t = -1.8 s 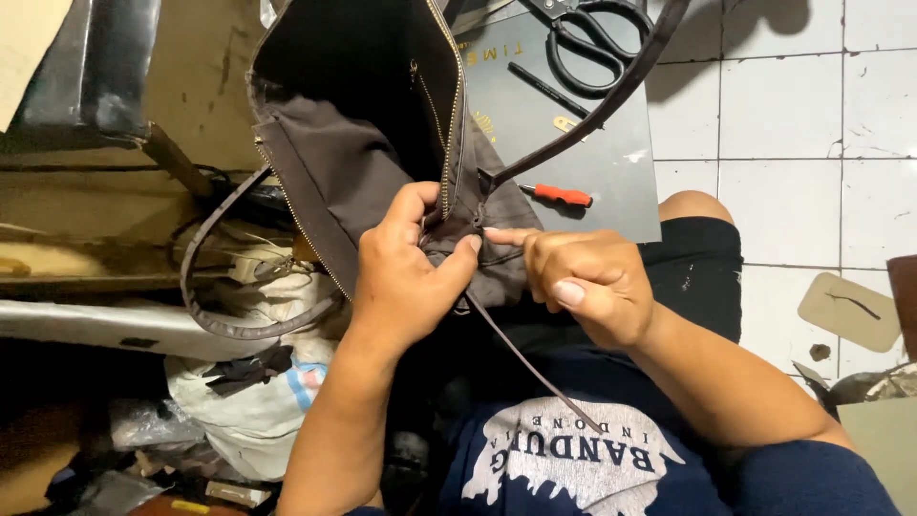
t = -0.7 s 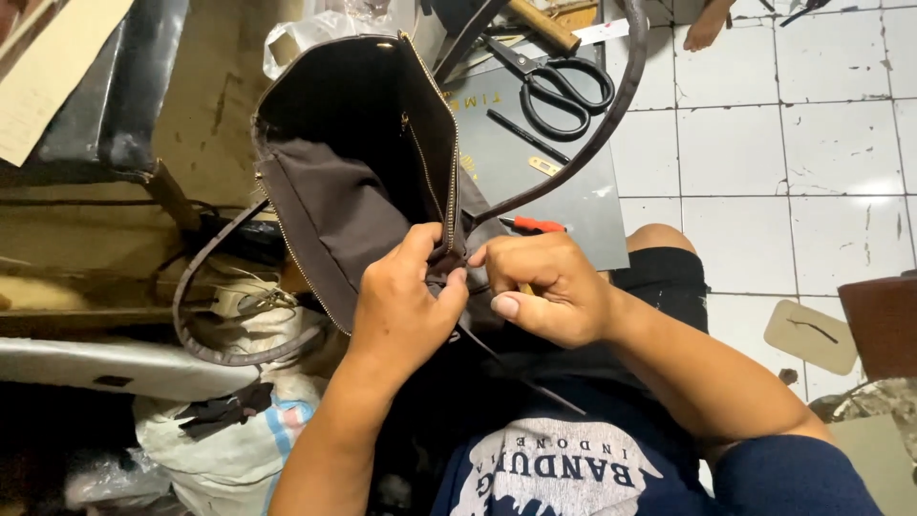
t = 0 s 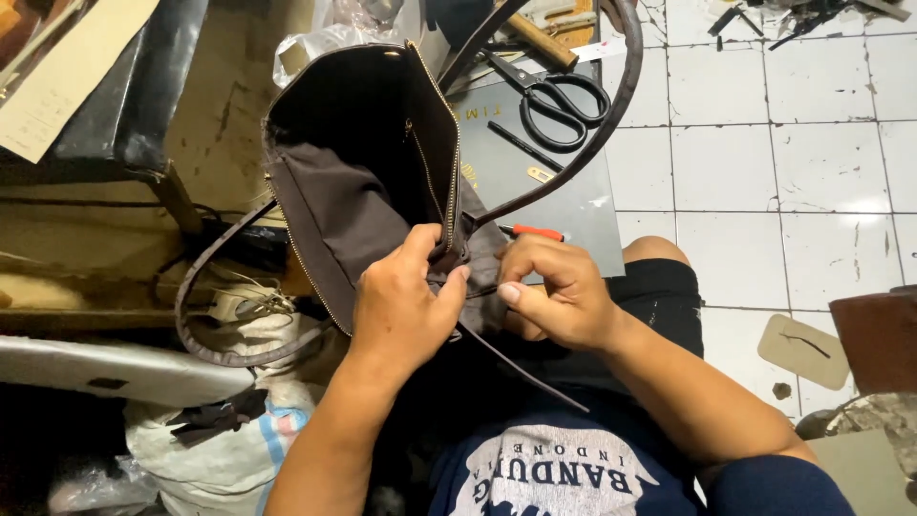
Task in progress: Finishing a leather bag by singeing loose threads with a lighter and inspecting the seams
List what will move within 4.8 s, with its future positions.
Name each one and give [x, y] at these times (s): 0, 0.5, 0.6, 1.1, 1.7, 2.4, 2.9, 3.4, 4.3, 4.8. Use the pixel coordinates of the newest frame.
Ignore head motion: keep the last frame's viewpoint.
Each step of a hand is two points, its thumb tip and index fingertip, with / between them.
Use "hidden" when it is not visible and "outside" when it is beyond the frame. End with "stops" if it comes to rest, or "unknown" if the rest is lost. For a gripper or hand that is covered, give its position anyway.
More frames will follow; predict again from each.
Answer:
dark brown zippered handbag: [384, 193] [382, 183] [379, 181] [377, 184] [388, 182] [397, 190] [386, 193] [385, 194] [394, 211] [401, 205]
left hand: [462, 277]/[449, 239] [456, 318]/[464, 239] [456, 311]/[459, 234] [460, 310]/[456, 244] [455, 316]/[468, 231] [462, 312]/[466, 234] [459, 309]/[458, 228] [456, 307]/[459, 230] [475, 321]/[466, 255] [478, 334]/[456, 255]
right hand: [503, 293]/[507, 297] [487, 336]/[476, 277] [481, 343]/[474, 284] [491, 325]/[486, 250] [482, 341]/[478, 254] [502, 353]/[471, 266] [505, 338]/[493, 324] [510, 350]/[496, 332] [527, 280]/[525, 280] [544, 251]/[544, 231]

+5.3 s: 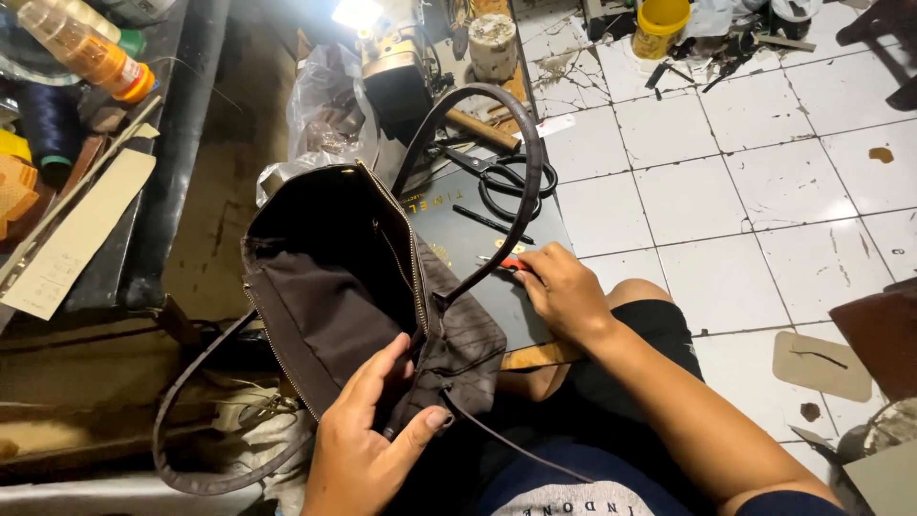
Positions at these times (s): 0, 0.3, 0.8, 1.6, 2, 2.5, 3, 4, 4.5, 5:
dark brown zippered handbag: [364, 298] [365, 300] [363, 290] [348, 282] [354, 276] [358, 275] [357, 266] [353, 274] [357, 273] [351, 278]
small red-handled tool: [513, 265] [507, 259] [504, 258] [498, 253] stops
left hand: [443, 419]/[403, 345] [435, 421]/[400, 351] [411, 396]/[381, 341] [426, 362]/[435, 329] [435, 388]/[430, 318] [430, 373]/[425, 324] [421, 344]/[427, 341] [428, 354]/[420, 373] [436, 346]/[428, 361] [435, 344]/[427, 367]
right hand: [524, 274]/[521, 260] [516, 271]/[516, 255] [530, 261]/[532, 252] [455, 368]/[435, 325] [468, 402]/[457, 398] [451, 417]/[441, 411] [461, 316]/[447, 309] [438, 320]/[431, 314] [448, 328]/[432, 320] [450, 348]/[430, 337]

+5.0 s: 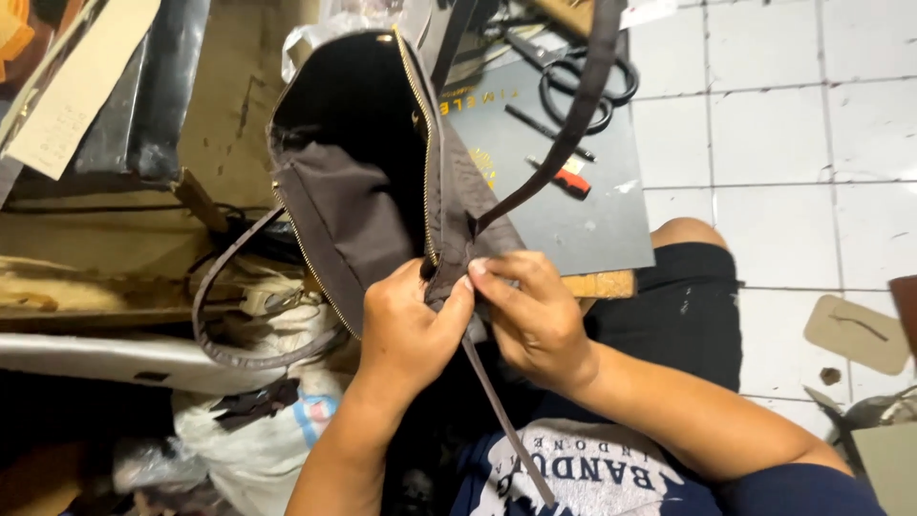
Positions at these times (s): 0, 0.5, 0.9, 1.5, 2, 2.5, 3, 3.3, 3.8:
dark brown zippered handbag: [384, 189] [379, 203] [378, 211] [378, 203] stops
right hand: [488, 286]/[468, 270] [490, 295]/[474, 276] [493, 291]/[480, 280] [490, 308]/[467, 270] [492, 296]/[475, 273] [485, 302]/[474, 279] [484, 307]/[472, 276] [483, 309]/[472, 276] [482, 319]/[469, 267]

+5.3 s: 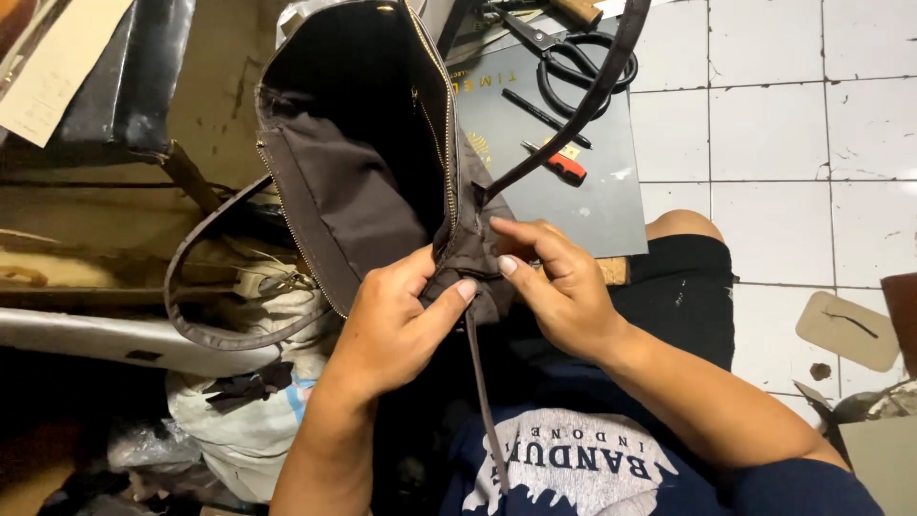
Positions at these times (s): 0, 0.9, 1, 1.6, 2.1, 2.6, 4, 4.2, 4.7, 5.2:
dark brown zippered handbag: [381, 169] [380, 170] [380, 170] [391, 171] [378, 171] [381, 175] [368, 184] [358, 191] [371, 206] [360, 193]
left hand: [464, 294]/[472, 277] [481, 299]/[480, 251] [475, 298]/[480, 255] [493, 237]/[467, 250] [492, 279]/[461, 236] [466, 310]/[449, 233] [462, 301]/[452, 231] [431, 317]/[390, 234] [404, 307]/[407, 275] [441, 316]/[418, 265]
right hand: [502, 263]/[486, 226] [492, 311]/[489, 240] [485, 353]/[485, 245] [490, 356]/[496, 235] [500, 350]/[499, 227] [513, 335]/[503, 323] [503, 358]/[495, 345] [528, 311]/[523, 295] [537, 308]/[531, 290] [545, 322]/[533, 315]

